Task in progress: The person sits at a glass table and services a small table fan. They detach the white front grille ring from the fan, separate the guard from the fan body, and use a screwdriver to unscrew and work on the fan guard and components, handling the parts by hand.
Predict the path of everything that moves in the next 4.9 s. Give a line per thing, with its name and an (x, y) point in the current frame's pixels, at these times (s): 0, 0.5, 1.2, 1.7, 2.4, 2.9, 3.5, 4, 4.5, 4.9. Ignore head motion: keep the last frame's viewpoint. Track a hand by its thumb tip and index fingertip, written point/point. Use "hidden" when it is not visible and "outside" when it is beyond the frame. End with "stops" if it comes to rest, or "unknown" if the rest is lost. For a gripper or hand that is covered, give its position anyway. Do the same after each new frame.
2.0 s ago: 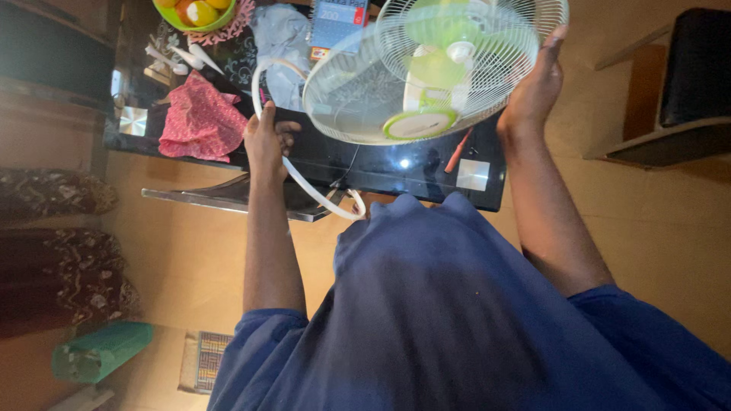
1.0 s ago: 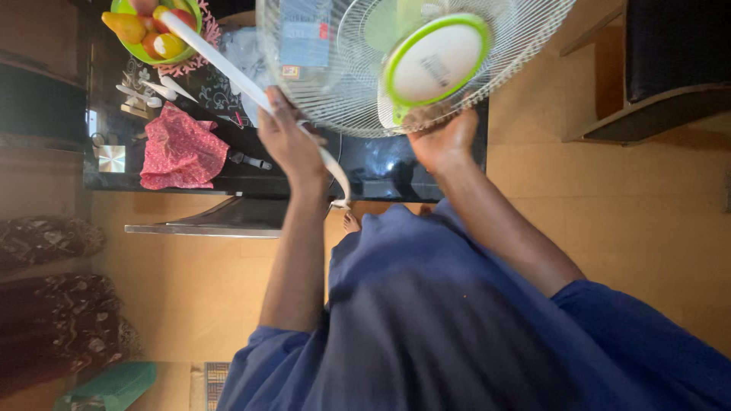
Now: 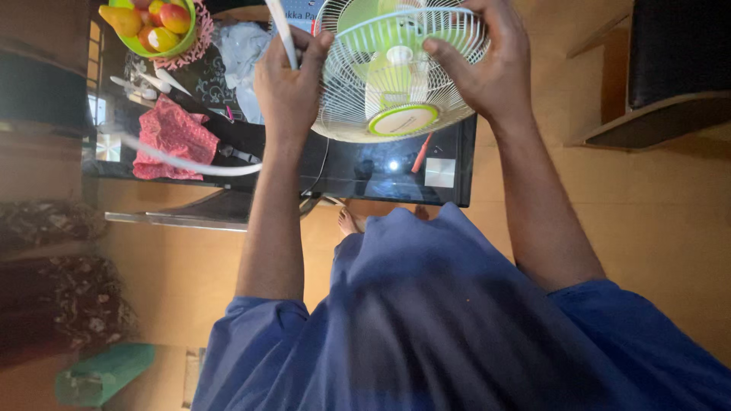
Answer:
white wire front fan grille with green-rimmed badge: (400, 80) (395, 68) (398, 63) (428, 103) (404, 79) (354, 71) (341, 86) (397, 77) (417, 89) (437, 108)
white plastic grille retaining ring: (280, 74) (279, 100) (290, 67) (267, 78) (217, 107) (124, 126) (215, 104) (325, 110) (350, 123) (367, 129)
left hand: (326, 35)/(312, 54) (280, 69)/(289, 62) (305, 42)/(310, 48) (271, 64)/(246, 42) (137, 67)/(146, 59) (109, 127)/(127, 105) (233, 108)/(245, 89) (200, 70)/(201, 50) (187, 29)/(190, 8) (198, 42)/(220, 40)
right hand: (435, 50)/(466, 22) (500, 29)/(500, 42) (502, 37)/(480, 31) (526, 79)/(504, 69) (503, 66)/(484, 102) (444, 42)/(417, 39) (439, 26)/(405, 20) (518, 14)/(486, 7) (533, 5)/(500, 16) (543, 33)/(525, 54)

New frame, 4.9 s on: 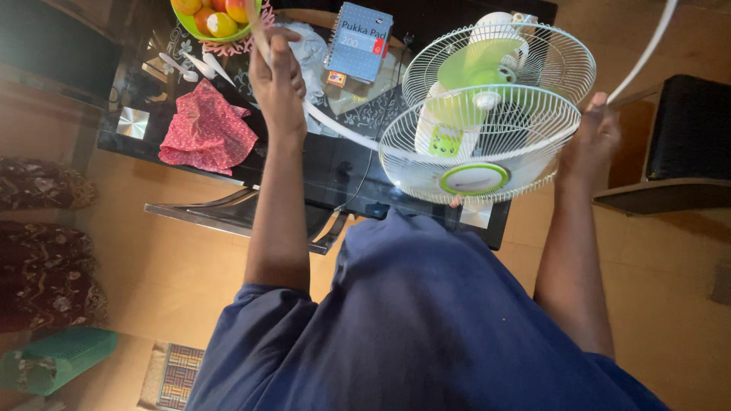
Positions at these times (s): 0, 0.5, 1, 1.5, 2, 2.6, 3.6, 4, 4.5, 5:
white wire front fan grille with green-rimmed badge: (477, 146) (514, 96) (475, 93) (474, 95) (478, 94) (474, 96) (435, 120) (417, 114) (426, 116) (427, 104)
white plastic grille retaining ring: (417, 158) (374, 161) (380, 152) (377, 140) (377, 139) (383, 141) (384, 193) (397, 208) (455, 218) (416, 206)
left hand: (275, 40)/(292, 41) (315, 63)/(349, 66) (322, 62)/(354, 72) (340, 67)/(367, 65) (343, 71)/(371, 82) (347, 75)/(374, 80) (308, 79)/(340, 87) (298, 87)/(326, 90) (314, 81)/(341, 87) (309, 59)/(339, 69)
right hand: (603, 99)/(575, 114) (663, 108)/(632, 86) (621, 92)/(587, 71) (613, 96)/(581, 76) (619, 98)/(588, 80) (607, 100)/(575, 82) (456, 163)/(446, 167) (486, 164)/(483, 174) (586, 182)/(553, 193) (594, 104)/(563, 133)

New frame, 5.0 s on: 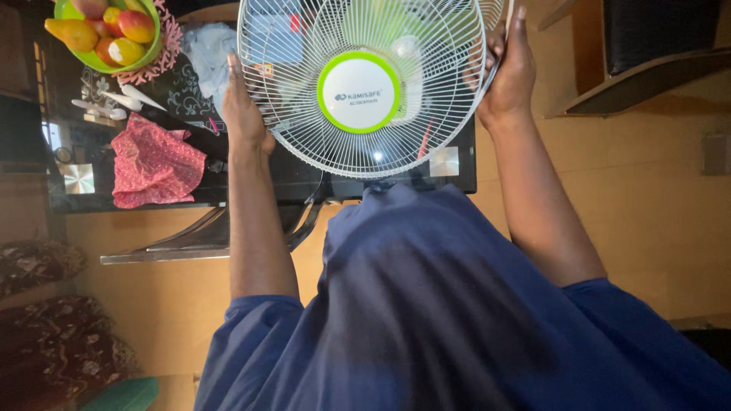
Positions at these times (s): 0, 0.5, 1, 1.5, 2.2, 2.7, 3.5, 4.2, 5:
white wire front fan grille with green-rimmed badge: (360, 69) (344, 73) (352, 74) (365, 102) (382, 112) (384, 111) (399, 110) (393, 104) (383, 119)
white plastic grille retaining ring: (383, 175) (364, 179) (361, 177) (377, 12) (374, 59) (398, 65) (415, 54) (409, 45) (380, 69)
left hand: (226, 60)/(263, 60) (214, 75)/(246, 62) (220, 70)/(253, 60) (249, 81)/(274, 76) (306, 68)/(307, 76) (352, 75)/(346, 73) (374, 54)/(356, 71) (359, 73)/(344, 71) (346, 84)/(337, 83)
right hand: (524, 16)/(503, 56) (485, 5)/(459, 36) (476, 9)/(452, 38) (459, 26)/(446, 64) (440, 34)/(448, 78) (451, 37)/(449, 69) (447, 31)/(459, 58) (425, 55)/(446, 61) (396, 75)/(414, 75)

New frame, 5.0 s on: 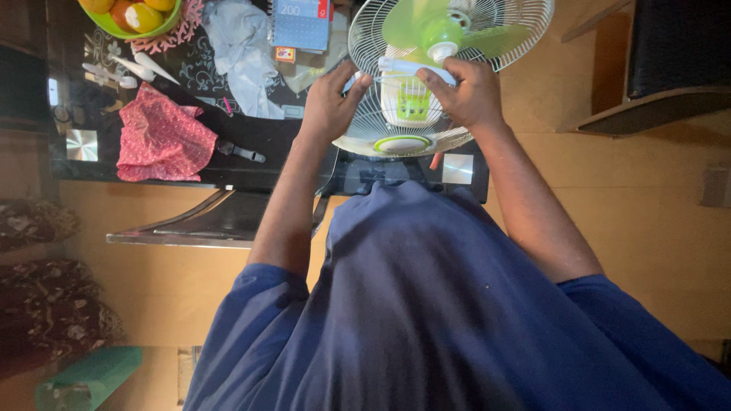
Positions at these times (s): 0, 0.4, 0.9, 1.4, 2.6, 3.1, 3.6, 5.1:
white wire front fan grille with green-rimmed badge: (402, 119) (407, 112) (405, 109) (405, 106) (406, 93) (414, 71) (417, 87) (400, 38)
white plastic grille retaining ring: (405, 67) (413, 44) (414, 42) (404, 47) (434, 8) outside (422, 12) (454, 148)
left hand: (369, 79)/(359, 76) (383, 65)/(366, 62) (384, 65)/(369, 57) (374, 50)/(358, 46) (343, 21)/(347, 18) (383, 21)/(386, 9) (415, 36)/(388, 1) (259, 34)/(293, 27)
right hand: (421, 76)/(438, 78) (430, 54)/(465, 71) (434, 53)/(467, 72) (438, 49)/(442, 58) (461, 18)/(466, 39) (476, 14)/(495, 41) (425, 45)/(433, 19) (560, 2)/(533, 3)

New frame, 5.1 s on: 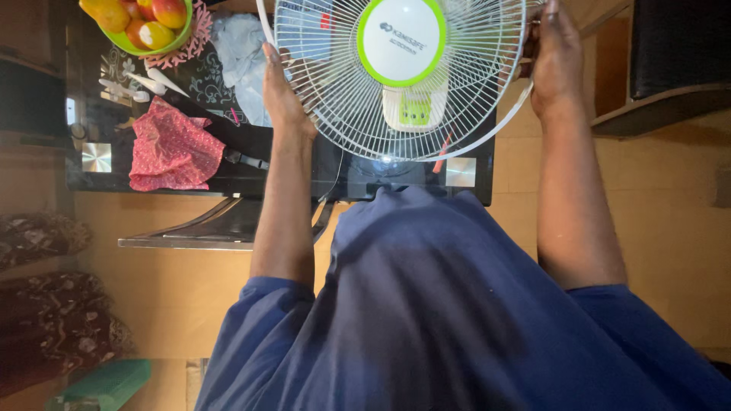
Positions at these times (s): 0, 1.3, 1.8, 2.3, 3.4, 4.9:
white wire front fan grille with green-rimmed badge: (400, 46) (411, 42) (407, 45) (417, 49) (415, 63) (421, 94)
white plastic grille retaining ring: (457, 151) (470, 133) (470, 130) (447, 152) (385, 172) outside
left hand: (264, 46)/(296, 39) (280, 48)/(300, 42) (273, 56)/(290, 46) (284, 64)/(292, 43) (276, 66)/(298, 58) (349, 20)/(349, 33)

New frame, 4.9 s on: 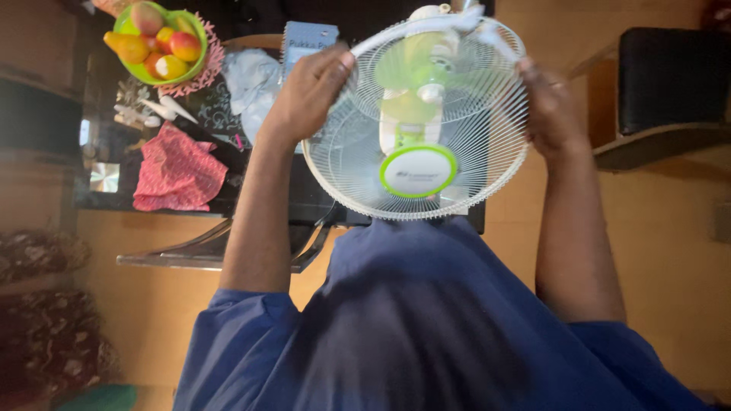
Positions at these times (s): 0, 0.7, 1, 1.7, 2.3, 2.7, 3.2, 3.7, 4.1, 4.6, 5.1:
white wire front fan grille with green-rimmed badge: (416, 126) (425, 129) (442, 86) (437, 80) (437, 81) (436, 83) stops
white plastic grille retaining ring: (417, 26) (447, 66) (476, 25) (468, 24) (466, 24) (465, 24) (464, 27) stops
left hand: (348, 59)/(348, 69) (402, 67)/(403, 58) (436, 31)/(433, 19) (432, 30)/(430, 19) (430, 30)/(427, 19) (426, 32)/(424, 19) (426, 30)/(424, 18) (423, 37)/(420, 24) (422, 37)/(421, 26) (444, 68)/(420, 22) (441, 76)/(420, 21)
right hand: (525, 66)/(510, 89) (466, 72)/(477, 80) (499, 34)/(521, 30) (486, 30)/(505, 29) (484, 29)/(502, 22) (480, 31)/(497, 32) (483, 36)/(500, 36) (478, 39)/(493, 42) (476, 41)/(492, 43) (474, 38)/(489, 41) (478, 34)/(493, 36)

